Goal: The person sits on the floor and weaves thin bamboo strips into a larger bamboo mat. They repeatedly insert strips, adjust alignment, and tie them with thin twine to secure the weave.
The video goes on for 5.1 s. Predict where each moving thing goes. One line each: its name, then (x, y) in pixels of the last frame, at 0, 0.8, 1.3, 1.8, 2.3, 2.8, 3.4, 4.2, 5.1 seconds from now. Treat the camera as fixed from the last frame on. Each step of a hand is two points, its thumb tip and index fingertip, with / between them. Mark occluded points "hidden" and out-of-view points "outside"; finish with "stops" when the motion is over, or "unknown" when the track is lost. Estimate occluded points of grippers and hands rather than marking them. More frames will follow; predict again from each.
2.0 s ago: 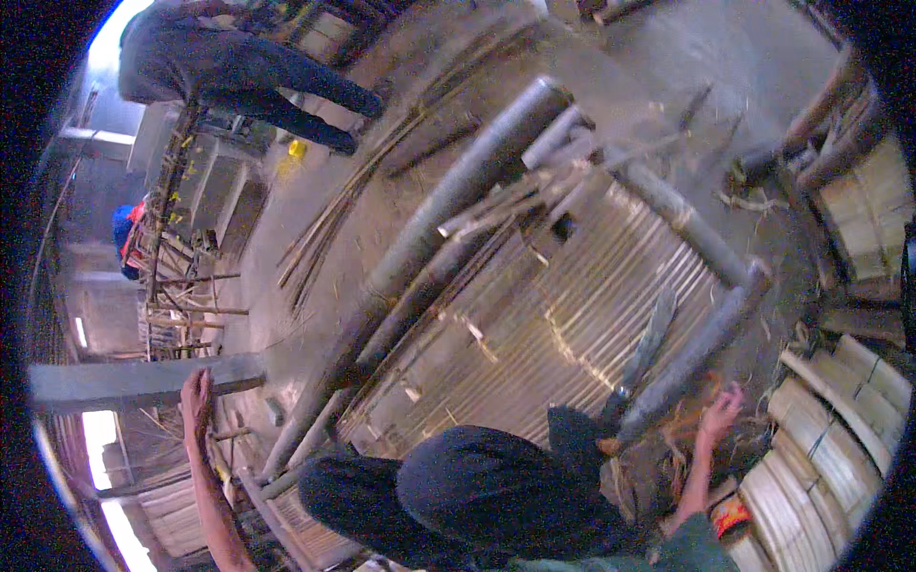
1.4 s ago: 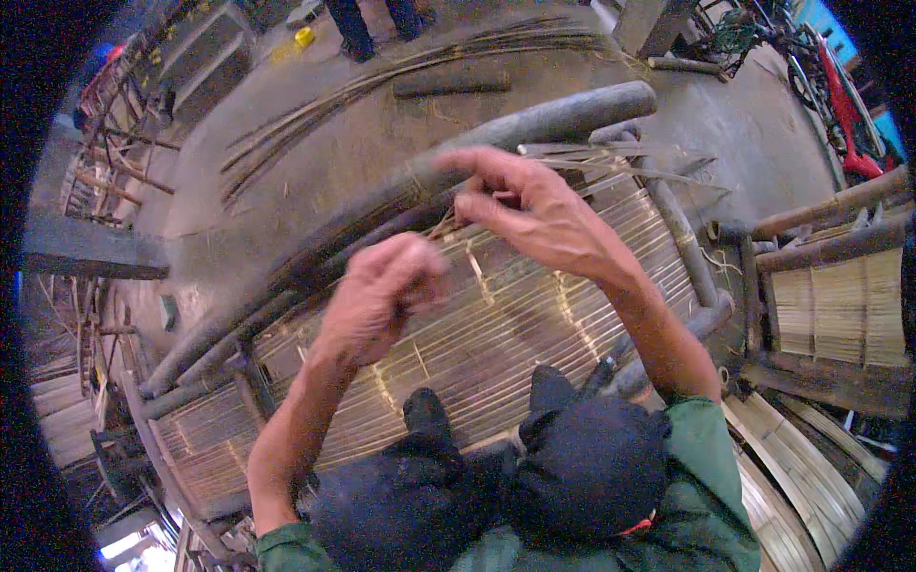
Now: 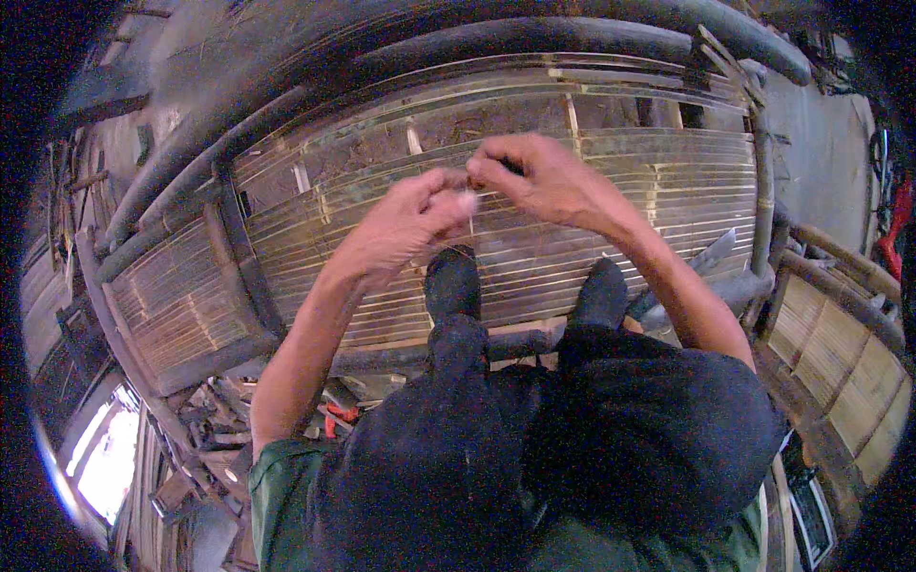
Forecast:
thin copper wire: (471, 186) (459, 222) (511, 190) (504, 195) (492, 189) (492, 207) (464, 187) (468, 154) (416, 162)
left hand: (474, 194)/(478, 182) (408, 189)/(419, 192) (476, 197)/(482, 204) (506, 213)/(508, 207) (470, 147)/(484, 148) (477, 165)/(492, 172) (418, 129)/(434, 128) (402, 121)/(422, 119) (251, 120)/(266, 108)
right hand: (477, 168)/(492, 176) (458, 234)/(469, 230) (573, 148)/(560, 169) (509, 186)/(506, 187) (510, 216)/(512, 209) (506, 223)/(507, 216) (511, 240)/(514, 235) (540, 227)/(537, 217) (556, 192)/(549, 190)

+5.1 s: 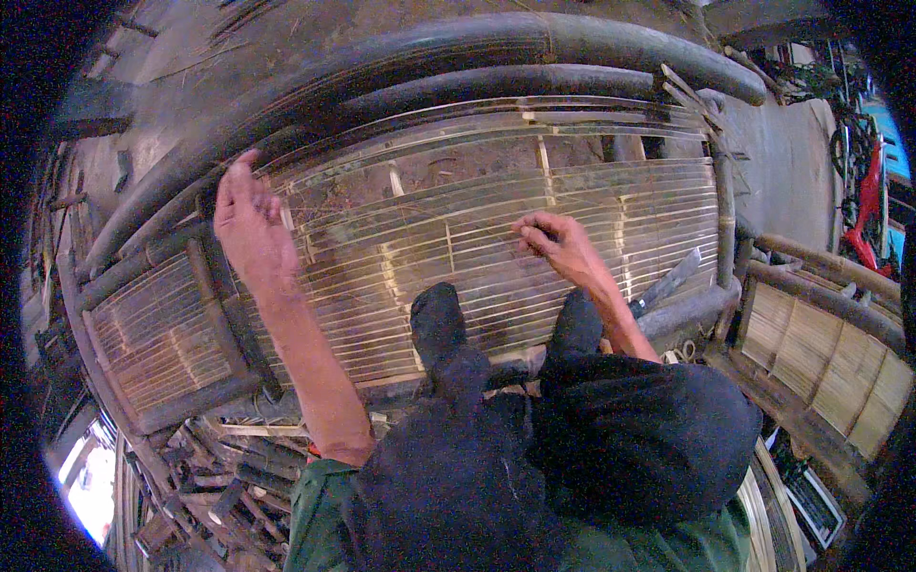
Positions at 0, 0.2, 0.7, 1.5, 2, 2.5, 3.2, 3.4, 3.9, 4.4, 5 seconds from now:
thin copper wire: (401, 207) (393, 209) (402, 206) (498, 209) (496, 212) (436, 216) (466, 222) (463, 222) (448, 184) (478, 169) (464, 242)
left hand: (246, 161)/(260, 151) (222, 176)/(234, 164) (198, 194)/(204, 181) (501, 211)/(511, 218) (500, 217)/(506, 224) (379, 133)/(391, 141) (172, 198)/(179, 194) (272, 146)/(283, 150) (422, 138)/(438, 146) (423, 186)/(422, 186) (448, 249)/(459, 234)
right hand: (528, 229)/(520, 228) (533, 227)/(523, 223) (559, 202)/(554, 189) (506, 204)/(501, 203) (504, 207)/(500, 207) (494, 261)/(487, 280) (751, 257)/(743, 274) (737, 260)/(738, 264) (466, 203)/(454, 199) (555, 164)/(549, 170) (473, 244)/(474, 242)

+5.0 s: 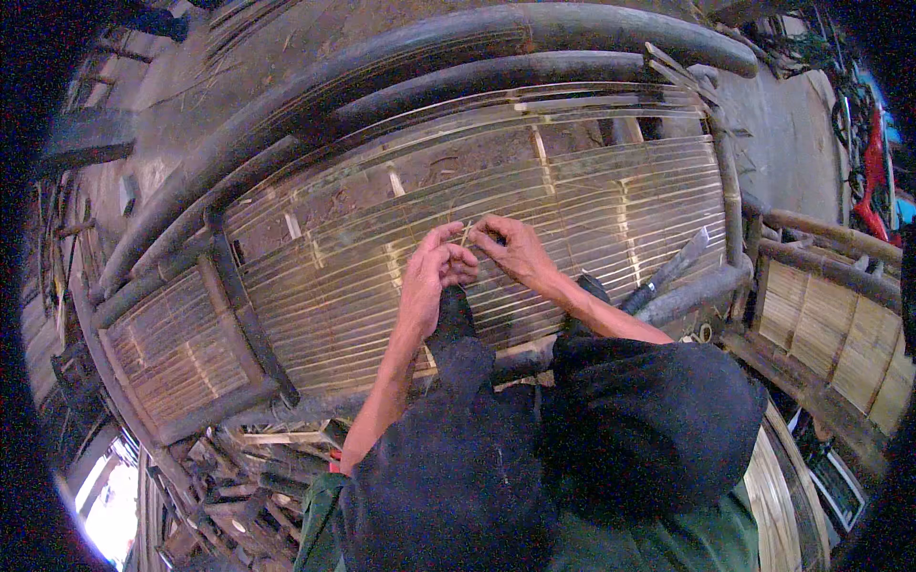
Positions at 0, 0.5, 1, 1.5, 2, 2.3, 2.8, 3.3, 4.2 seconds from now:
thin copper wire: (467, 236) (464, 239) (456, 257) (449, 233) (446, 236) (424, 234) (421, 238) (428, 238) (410, 255)
left hand: (450, 243)/(461, 228) (453, 270)/(461, 228) (430, 263)/(431, 265) (341, 267)/(344, 267) (353, 266)/(354, 269) (356, 262)/(354, 261) (359, 261)/(359, 263) (346, 268)/(349, 271) (397, 259)/(398, 264)
right hand: (476, 237)/(478, 235) (469, 249)/(469, 246) (488, 262)/(485, 246) (545, 217)/(550, 212) (539, 210)/(541, 205) (485, 201)/(488, 193) (483, 219)/(477, 206) (504, 212)/(505, 217) (425, 249)/(417, 257)

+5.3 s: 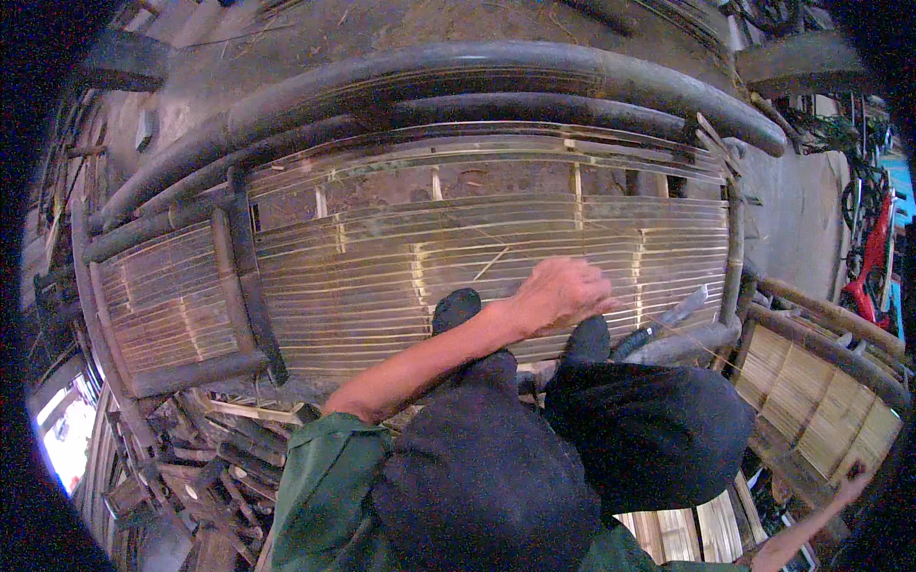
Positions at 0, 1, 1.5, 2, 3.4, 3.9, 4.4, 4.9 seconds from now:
thin copper wire: (630, 315) (518, 238) (543, 156) (449, 198) (454, 248) (503, 278) (429, 221) (431, 260)
left hand: (608, 310)/(596, 295) (429, 209)/(420, 192) (447, 200)/(436, 196) (439, 197)/(431, 205) (472, 260)/(466, 245) (496, 297)/(480, 299) (407, 242)/(418, 251) (429, 299)/(418, 316)
right hand: (862, 455)/(868, 450) (565, 230)/(555, 240) (646, 133)/(642, 110) (449, 181)/(462, 183) (750, 49)/(747, 82) (543, 182)/(545, 185) (438, 173)/(446, 214) (440, 193)/(431, 216)

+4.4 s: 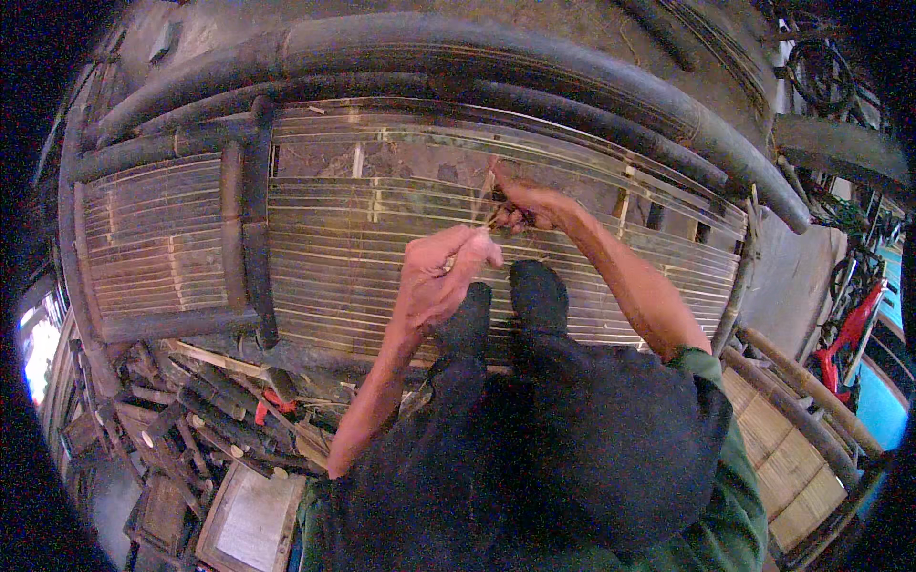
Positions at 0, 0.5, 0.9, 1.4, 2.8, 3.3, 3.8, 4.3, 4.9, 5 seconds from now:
thin copper wire: (484, 212) (478, 254) (503, 245) (429, 196) (365, 171) (370, 184) (366, 188) (369, 188) (358, 180) (356, 184)
left hand: (478, 237)/(482, 248) (484, 301)/(466, 316) (477, 284)/(468, 264) (349, 238)/(341, 240) (357, 164)/(353, 168) (360, 165)/(354, 162) (363, 158)/(356, 157) (364, 157)/(355, 160) (343, 184)/(343, 180) (341, 187)/(339, 180)
right hand: (495, 160)/(488, 203) (490, 182)/(478, 203) (530, 203)/(535, 216) (537, 180)/(549, 172) (365, 163)/(385, 165) (356, 157)/(353, 186) (358, 161)/(352, 188) (352, 168)/(350, 186) (372, 179)/(378, 196) (370, 189)/(380, 205)

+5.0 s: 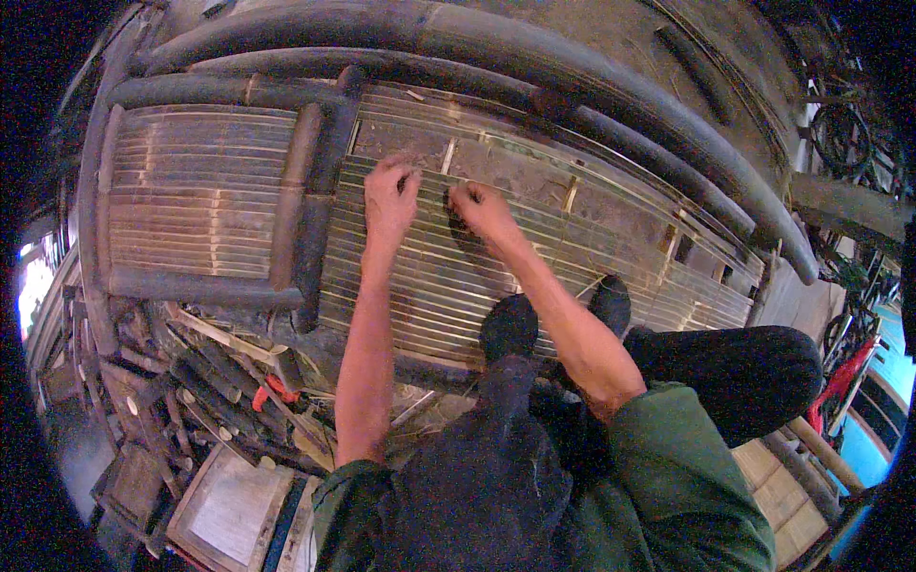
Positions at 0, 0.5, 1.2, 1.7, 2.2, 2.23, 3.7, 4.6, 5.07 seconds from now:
thin copper wire: (434, 180) (438, 171) (458, 208) hidden hidden hidden hidden hidden hidden
left hand: (419, 181)/(417, 173) (405, 168)/(415, 164) (450, 236)/(457, 263) (467, 320)/(469, 306) (561, 125)/(569, 100) (568, 96)/(572, 72) outside outside outside
right hand: (448, 189)/(452, 206) (469, 149)/(447, 175) (437, 178)/(446, 195) (518, 199)/(520, 204) (630, 303)/(635, 299) (658, 302)/(663, 298) (563, 436)/(556, 437) (598, 383)/(594, 384) (616, 437)/(616, 432)

